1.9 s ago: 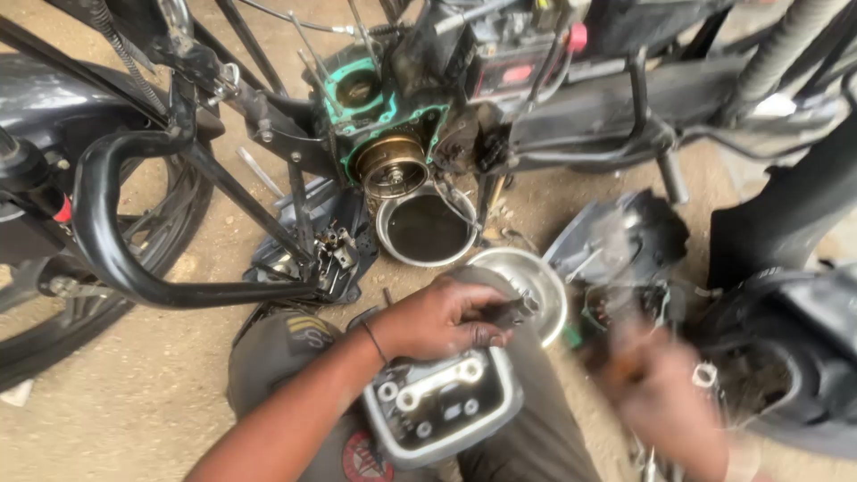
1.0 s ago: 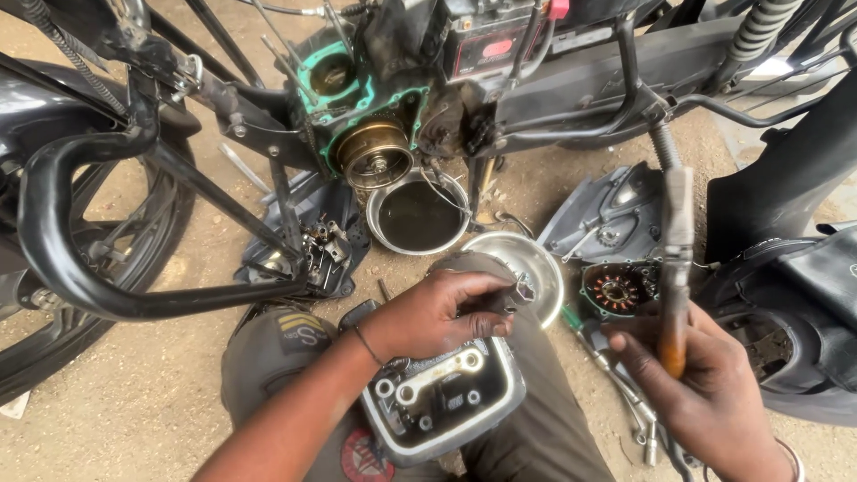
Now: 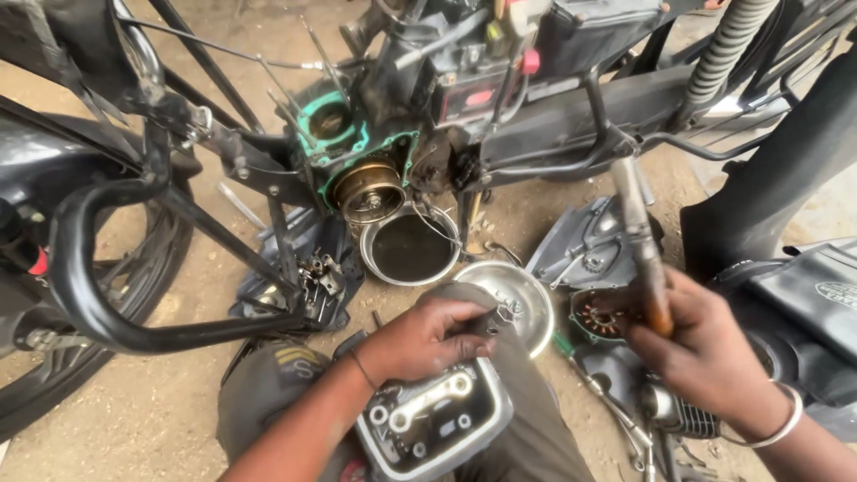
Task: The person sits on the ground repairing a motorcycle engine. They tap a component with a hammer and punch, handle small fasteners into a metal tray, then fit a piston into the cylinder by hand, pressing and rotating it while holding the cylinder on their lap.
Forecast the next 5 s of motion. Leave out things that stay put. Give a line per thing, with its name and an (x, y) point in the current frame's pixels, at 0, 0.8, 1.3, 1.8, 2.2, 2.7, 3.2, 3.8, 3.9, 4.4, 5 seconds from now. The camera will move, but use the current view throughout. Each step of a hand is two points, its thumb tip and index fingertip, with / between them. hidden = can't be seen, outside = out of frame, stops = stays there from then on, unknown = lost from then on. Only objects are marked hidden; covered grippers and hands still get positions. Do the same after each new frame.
pliers with orange handle: (645, 254) (562, 317) (640, 280) (662, 290) (568, 309) (582, 291) (615, 287) (566, 287) (727, 262) (647, 253) (637, 287)
tubular steel socket spanner: (493, 319) (494, 324) (494, 323) (478, 311) (490, 321) (488, 320) (471, 306) (485, 317) (487, 318) (482, 315) (487, 310)
left hand: (491, 349)/(505, 321) (494, 350)/(512, 319) (493, 353)/(502, 324) (489, 335)/(497, 311) (491, 351)/(506, 323) (490, 345)/(501, 318) (482, 326)/(492, 305) (486, 347)/(496, 311) (486, 348)/(498, 319) (486, 346)/(493, 313) (488, 339)/(498, 303)
right hand: (631, 338)/(622, 326) (601, 376)/(592, 358) (636, 350)/(627, 331) (641, 371)/(631, 362) (604, 372)/(603, 360) (593, 360)/(594, 344) (603, 366)/(597, 357) (591, 356)/(600, 360) (677, 289)/(680, 303) (628, 335)/(615, 327) (609, 357)/(595, 350)

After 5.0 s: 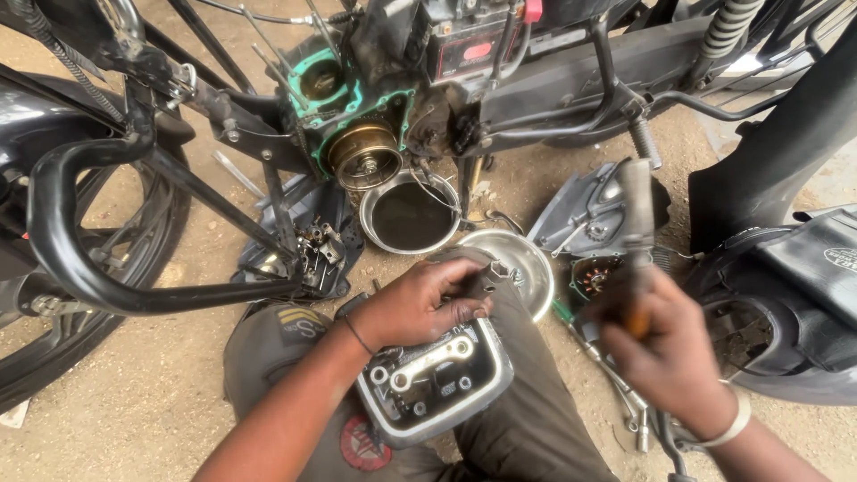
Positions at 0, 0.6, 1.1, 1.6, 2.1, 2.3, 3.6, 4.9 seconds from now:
pliers with orange handle: (637, 254) (565, 303) (638, 257) (532, 303) (577, 281) (650, 241) (630, 281) (556, 304)
tubular steel socket spanner: (482, 281) (488, 288) (459, 263) (474, 295) (487, 292) (481, 289) (484, 290) (478, 296)
left hand: (483, 310)/(494, 274) (489, 318)/(495, 288) (468, 285)/(480, 238) (483, 321)/(501, 290) (486, 320)/(497, 277) (484, 319)/(496, 277) (480, 319)/(493, 277) (482, 321)/(497, 289)
right hand: (607, 326)/(593, 320) (632, 306)/(627, 305) (613, 333)/(602, 326) (564, 356)/(569, 358) (613, 340)/(605, 322) (630, 328)/(632, 318) (562, 328)/(556, 293) (597, 347)/(587, 336)

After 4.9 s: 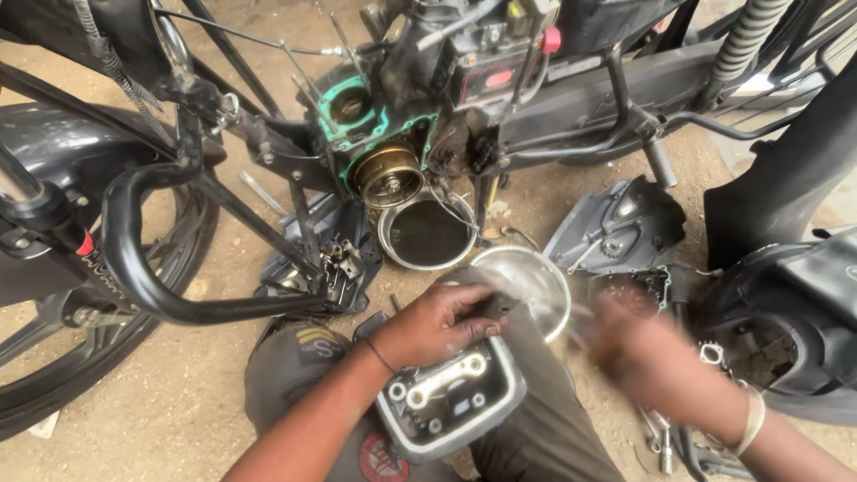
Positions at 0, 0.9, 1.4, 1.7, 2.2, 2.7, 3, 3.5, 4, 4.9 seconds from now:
pliers with orange handle: (569, 315) (583, 283) (578, 279) (565, 302) (646, 276) (713, 282) (566, 320) (595, 307) (684, 291) (674, 267)
tubular steel socket spanner: (493, 307) (496, 294) (502, 297) (501, 301) (514, 312) (504, 286) (502, 311) (514, 308) (483, 277) (515, 314)
left hand: (497, 331)/(511, 299) (505, 325)/(514, 300) (531, 318)/(523, 321) (525, 321)/(527, 312) (535, 328)/(536, 324) (538, 302)/(517, 316) (536, 332)/(538, 324) (531, 326)/(528, 313) (517, 291)/(497, 301) (530, 329)/(522, 326)
right hand: (612, 357)/(601, 346) (603, 346)/(598, 345) (595, 346)/(587, 334) (605, 357)/(591, 348) (656, 342)/(654, 329) (690, 368)/(685, 353) (618, 369)/(619, 367) (624, 369)/(618, 355) (652, 380)/(645, 368) (643, 334)/(640, 313)

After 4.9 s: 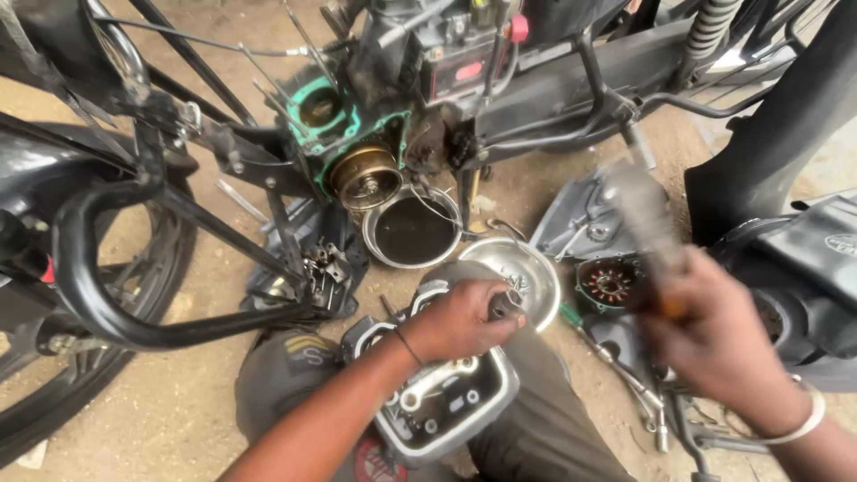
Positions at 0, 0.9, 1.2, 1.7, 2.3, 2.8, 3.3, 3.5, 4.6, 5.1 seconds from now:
pliers with orange handle: (659, 248) (634, 286) (635, 298) (613, 324) (609, 341) (598, 379) (623, 352) (623, 352) (623, 352) hidden
tubular steel socket spanner: (505, 305) (479, 274) (467, 277) (467, 271) (463, 262) (460, 246) (450, 267) (436, 272) (413, 284) (389, 317)
valve spring with retainer: hidden hidden (461, 325) (461, 325) (461, 325) (461, 325) (461, 325) (461, 325) (473, 330) (516, 298)
left hand: (520, 320)/(513, 317) (513, 278)/(487, 295) (502, 267)/(488, 287) (496, 249)/(481, 275) (487, 235)/(481, 255) (474, 206)/(468, 237) (454, 215)/(454, 248) (438, 225)/(446, 250) (389, 247)/(407, 252) (372, 277)/(383, 277)
right hand: (633, 317)/(629, 296) (607, 371)/(603, 367) (605, 373)/(600, 369) (600, 385)/(602, 376) (597, 384)/(595, 384) (604, 379)/(613, 375) (503, 362)/(495, 307) (478, 360)/(467, 298) (481, 351)/(476, 312) (528, 314)/(510, 291)

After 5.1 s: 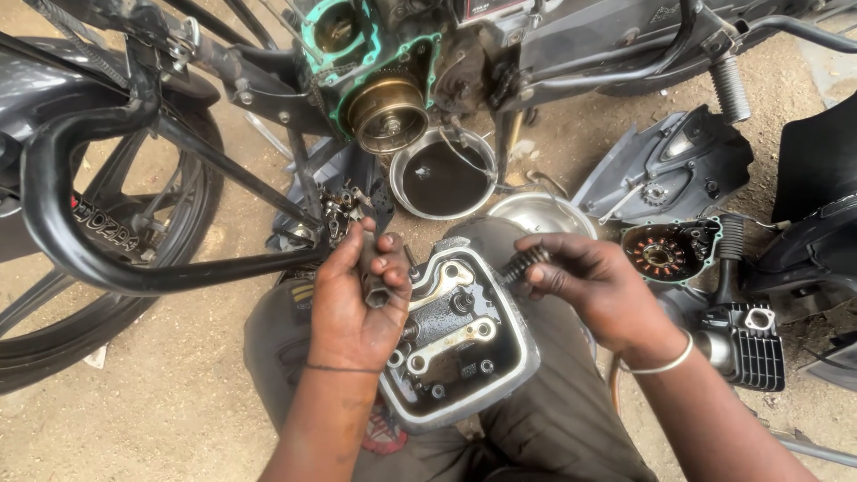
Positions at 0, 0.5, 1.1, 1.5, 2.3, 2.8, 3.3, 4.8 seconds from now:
tubular steel socket spanner: (371, 272) (388, 310) (326, 366) (313, 370) (322, 375) (336, 375) (315, 388) (494, 433)
aluminium cylinder head: (451, 337) (451, 337) (451, 337) (451, 337) (451, 337) (451, 337) (451, 337) (360, 381)
valve spring with retainer: (525, 262) (557, 255) (548, 265) (559, 262) hidden hidden hidden (527, 271)
left hand: (354, 226)/(367, 227) (382, 264)/(391, 249) (318, 343)/(332, 320) (298, 355)/(313, 328) (308, 340)/(318, 315) (337, 336)/(339, 317) (323, 352)/(327, 332) (511, 423)/(518, 412)
right hand: (530, 282)/(515, 254) (579, 248)/(550, 243) (554, 244)/(545, 254) (566, 237)/(558, 251) (528, 274)/(529, 266) (439, 333)/(421, 319) (418, 337)/(411, 322) (554, 285)/(559, 280)

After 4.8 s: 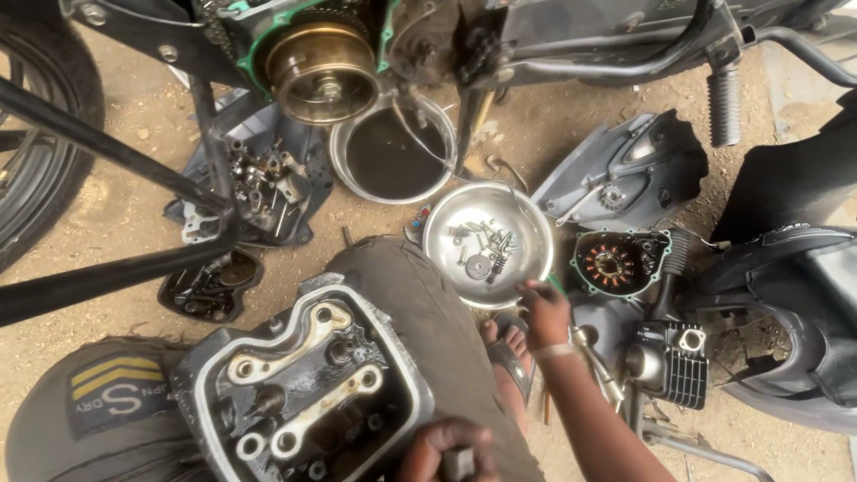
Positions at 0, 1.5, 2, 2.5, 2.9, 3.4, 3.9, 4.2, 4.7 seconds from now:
aluminium cylinder head: (308, 395) (387, 446) hidden hidden hidden (320, 370) (350, 379) stops
engine valve: hidden hidden hidden hidden (540, 191) hidden hidden hidden (557, 349)
left hand: (479, 454)/(485, 439) outside unknown
right hand: (522, 287)/(526, 282) (522, 283)/(518, 265) (367, 303)/(349, 290) (412, 258)/(411, 251) (573, 241)/(578, 225) (724, 274)/(750, 241) (616, 249)/(610, 243) (674, 385)/(635, 388) (724, 392)/(704, 393)

